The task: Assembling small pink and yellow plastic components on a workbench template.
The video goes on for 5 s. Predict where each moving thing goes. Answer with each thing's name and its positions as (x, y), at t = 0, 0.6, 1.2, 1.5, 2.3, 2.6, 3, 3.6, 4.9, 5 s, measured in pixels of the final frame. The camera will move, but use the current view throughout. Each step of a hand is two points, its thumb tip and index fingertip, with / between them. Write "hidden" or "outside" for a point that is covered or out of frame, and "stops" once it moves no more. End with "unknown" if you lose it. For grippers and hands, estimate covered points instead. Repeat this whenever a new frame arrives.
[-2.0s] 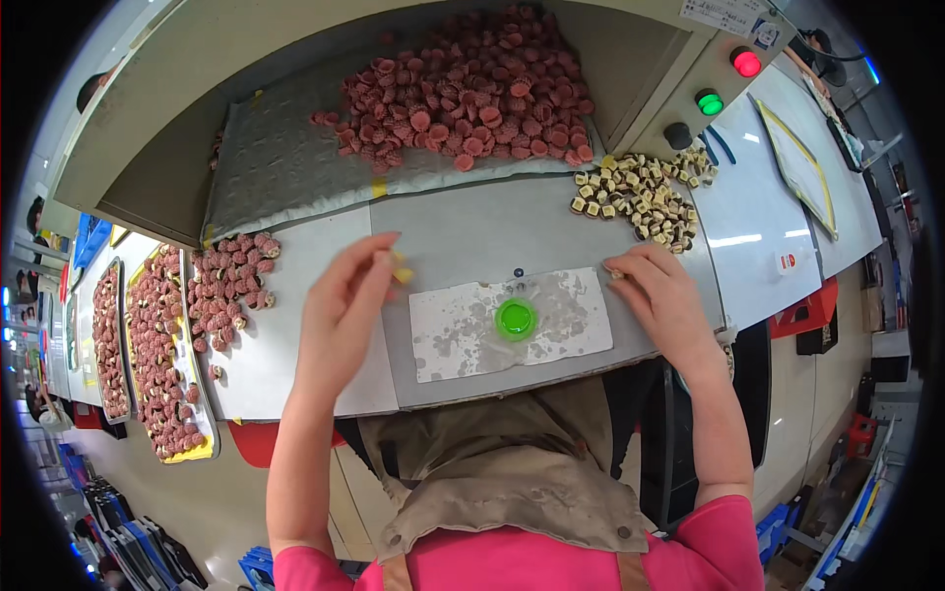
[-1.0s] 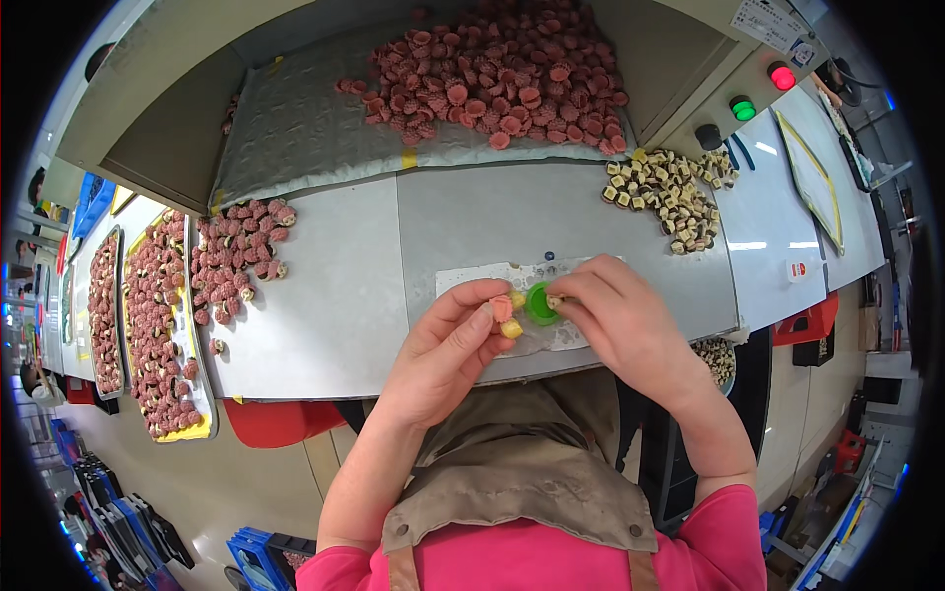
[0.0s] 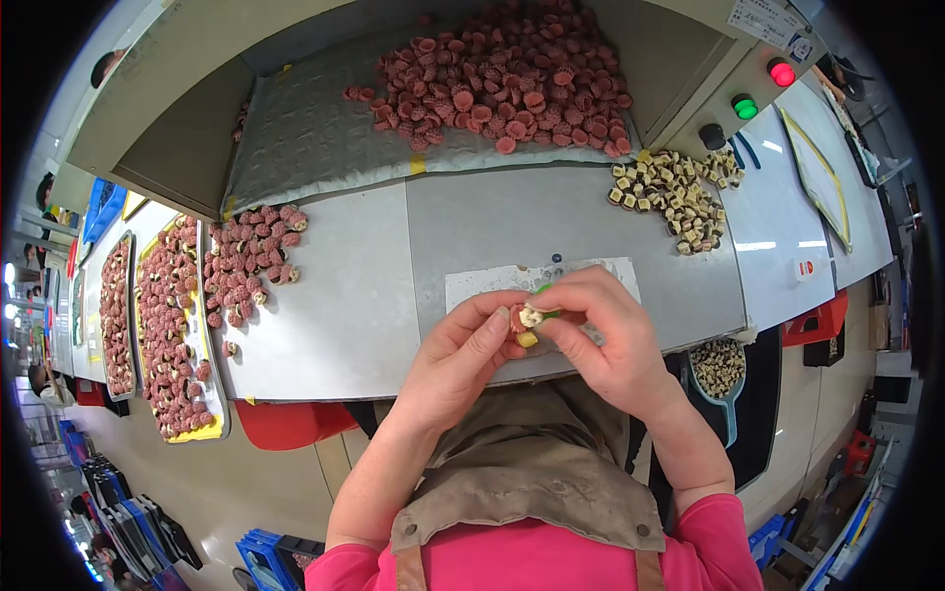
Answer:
pink plastic cap: (518, 318) (530, 319) (539, 331) (545, 343) (546, 335) (544, 332) (468, 328) hidden hidden hidden
cream and brown plastic block: (532, 316) (534, 320) (544, 333) (549, 344) (538, 335) (537, 331) (474, 327) hidden hidden hidden
cream and brown plastic block: hidden hidden hidden hidden hidden hidden hidden (629, 210) (631, 254) (598, 277)
left hand: (496, 314)/(523, 295) (514, 327)/(525, 302) (521, 332)/(530, 299) (529, 335)/(532, 286) (528, 320)/(541, 287) (524, 320)/(537, 288) (450, 331)/(451, 301) (261, 263)/(252, 236) (483, 308)/(504, 281) (480, 309)/(502, 282)
right hand: (550, 329)/(546, 302) (547, 331)/(545, 312) (551, 351)/(552, 313) (544, 367)/(545, 324) (546, 357)/(543, 319) (555, 348)/(543, 319) (577, 328)/(568, 299) (641, 219)/(643, 207) (645, 262)/(642, 245) (620, 280)/(616, 262)

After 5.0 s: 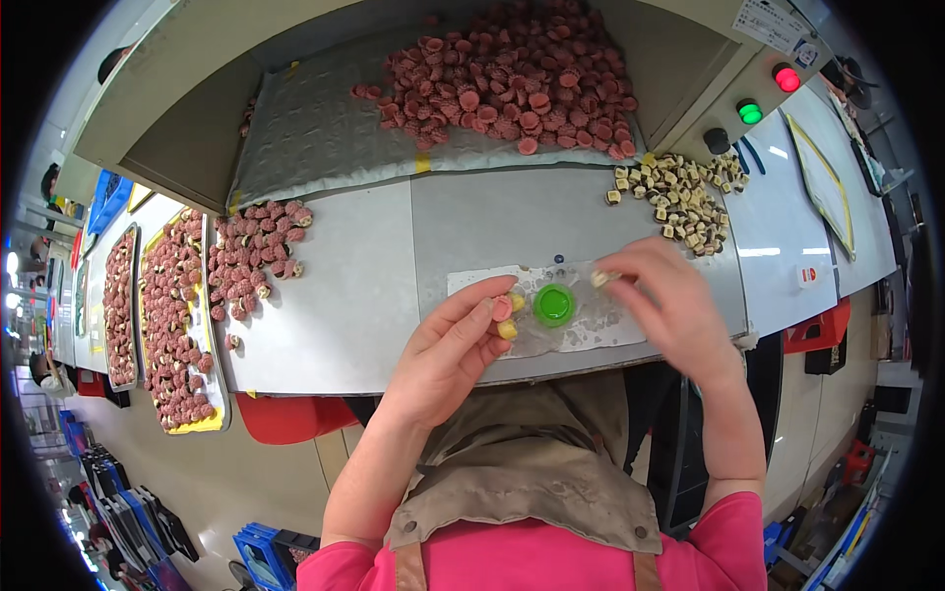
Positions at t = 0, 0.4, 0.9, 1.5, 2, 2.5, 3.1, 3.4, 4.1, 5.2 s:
pink plastic cap: (501, 307) (505, 312) (507, 316) (508, 320) (517, 320) (526, 346) (534, 342) (536, 344) (523, 337) hidden
cream and brown plastic block: (600, 278) (554, 305) (549, 306) (528, 320) (523, 322) (531, 349) (538, 344) (530, 343) (518, 336) hidden
left hand: (482, 307)/(504, 281) (485, 314)/(503, 288) (499, 325)/(507, 293) (485, 314)/(509, 300) (504, 328)/(510, 298) (513, 336)/(520, 290) (521, 333)/(530, 290) (520, 330)/(528, 294) (514, 327)/(522, 300) (509, 170)/(510, 149)
right hand: (622, 282)/(618, 264) (573, 310)/(565, 294) (576, 324)/(560, 306) (544, 330)/(538, 303) (531, 334)/(532, 309) (527, 373)/(524, 331) (537, 365)/(538, 327) (536, 366)/(536, 329) (531, 356)/(529, 327) (686, 277)/(697, 262)

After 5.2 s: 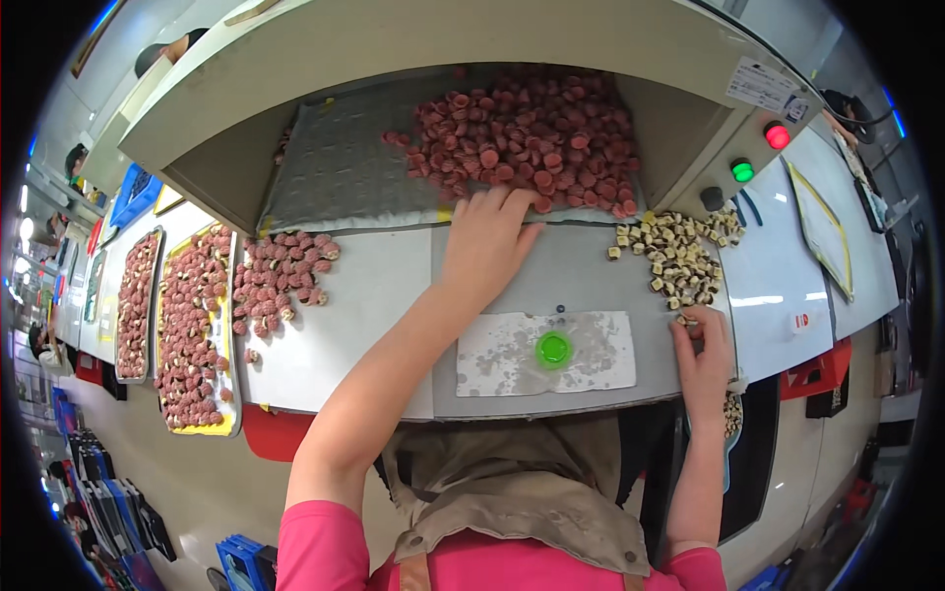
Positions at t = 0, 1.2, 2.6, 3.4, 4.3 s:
pink plastic cap: hidden (546, 283) (505, 353) (500, 353) (519, 354)
cream and brown plastic block: (688, 319) (678, 326) (659, 322) (545, 343) (561, 350)
left hand: (521, 226)/(523, 208) (546, 290)/(546, 279) (482, 349)/(507, 335) (479, 353)/(498, 334) (499, 354)/(518, 333)
right hand: (678, 327)/(689, 314) (672, 351)/(680, 312) (671, 328)/(667, 313) (561, 354)/(558, 336) (573, 360)/(566, 343)

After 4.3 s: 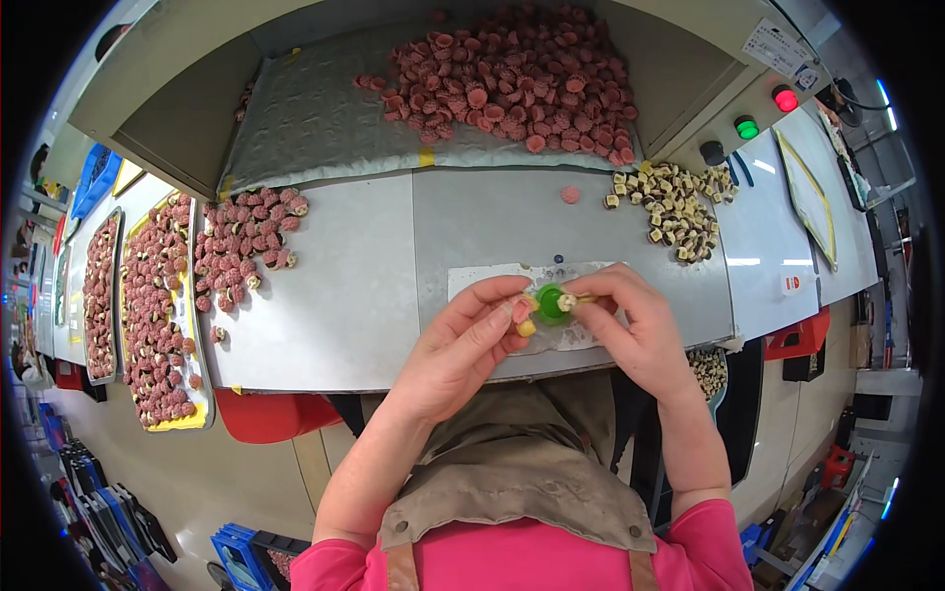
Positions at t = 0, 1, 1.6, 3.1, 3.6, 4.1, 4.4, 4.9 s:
pink plastic cap: (521, 309) (534, 326) (545, 341) (548, 334) (553, 332) (556, 332) (556, 332) (434, 324)
cream and brown plastic block: (567, 303) (540, 328) (551, 344) (542, 332) (547, 332) (552, 332) (553, 332) (439, 325)
left hand: (499, 310)/(518, 285) (519, 340)/(522, 312) (532, 340)/(522, 277) (534, 318)/(544, 291) (537, 320)/(539, 292) (541, 331)/(543, 299) (540, 335)/(541, 303) (428, 337)/(418, 304)
right hand: (578, 315)/(570, 295) (547, 334)/(547, 314) (543, 371)/(531, 330) (559, 344)/(550, 318) (565, 349)/(557, 321) (566, 348)/(559, 321) (565, 350)/(556, 321) (576, 345)/(572, 313)

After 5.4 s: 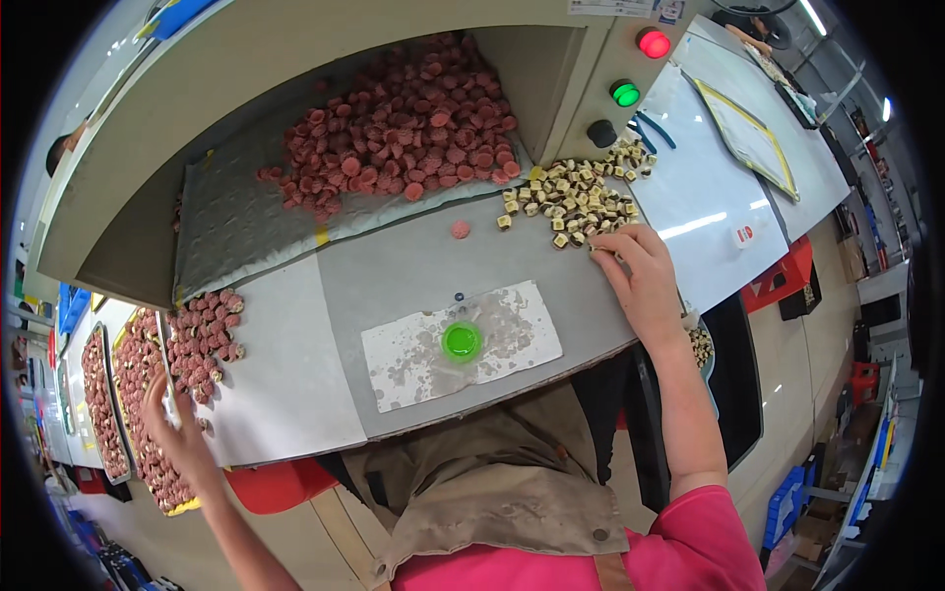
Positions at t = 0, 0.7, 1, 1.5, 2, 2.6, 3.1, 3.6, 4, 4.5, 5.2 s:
pink plastic cap: (461, 229) (381, 298) (414, 355) (422, 360) (421, 360) (421, 360) (418, 359) (418, 358) (435, 369) (445, 383) (445, 376)
cream and brown plastic block: (592, 245) (587, 285) (584, 283) (500, 325) (449, 349) (463, 342) (427, 360) (417, 359) (434, 373) (445, 385) (434, 377)
left hand: (173, 396)/(162, 376) (378, 303)/(384, 284) (393, 366)/(409, 339) (400, 370)/(415, 343) unknown
right hand: (606, 257)/(605, 239) (588, 296)/(587, 274) (592, 300)/(593, 275) (519, 328)/(511, 310) (473, 357)/(456, 343) (481, 349)/(471, 332) (445, 368)/(431, 345) (427, 373)/(418, 353) (437, 385)/(435, 358) (435, 415)/(434, 376) (445, 399)/(433, 364)

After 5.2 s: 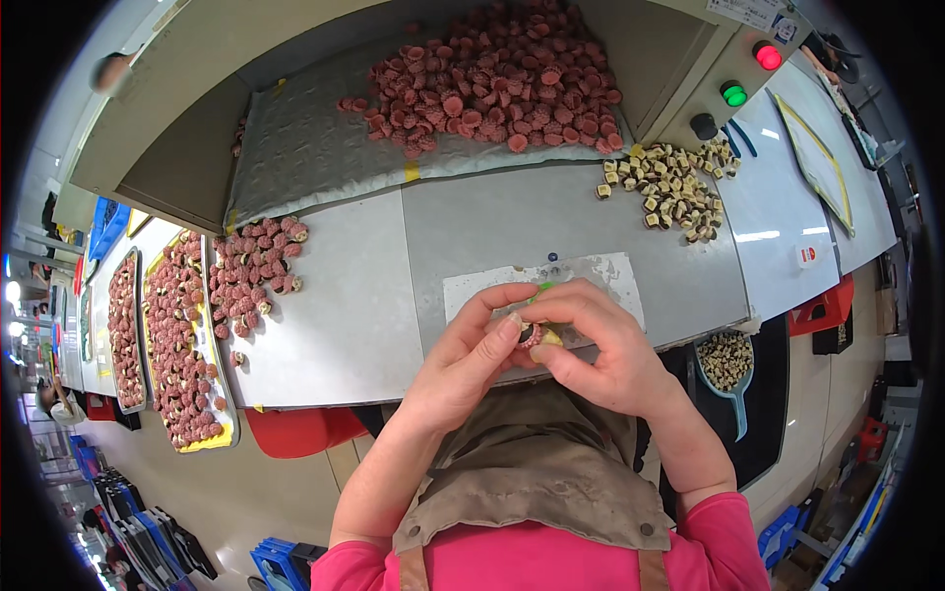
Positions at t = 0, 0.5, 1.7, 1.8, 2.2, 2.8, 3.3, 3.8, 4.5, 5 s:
pink plastic cap: (517, 142) (517, 142) (522, 141) (524, 143) (469, 277) (490, 310) (492, 311) (494, 311) (500, 317) (508, 315)
cream and brown plastic block: hidden hidden (666, 263) (655, 259) (653, 261) (549, 304) (547, 303) (546, 301) (554, 303) (513, 315)
left hand: (510, 318)/(526, 287) (510, 325)/(520, 295) (524, 153)/(520, 135) (524, 157)/(519, 141) (459, 270)/(463, 258) (468, 311)/(486, 288) (473, 314)/(488, 288) (473, 317)/(493, 288) (475, 319)/(492, 293) (493, 323)/(504, 300)
right hand: (536, 358)/(531, 318) (552, 337)/(537, 311) (674, 279)/(672, 258) (659, 271)/(660, 250) (668, 268)/(664, 251) (569, 312)/(561, 293) (568, 316)/(552, 296) (567, 314)/(555, 293) (567, 314)/(561, 296) (526, 326)/(522, 303)

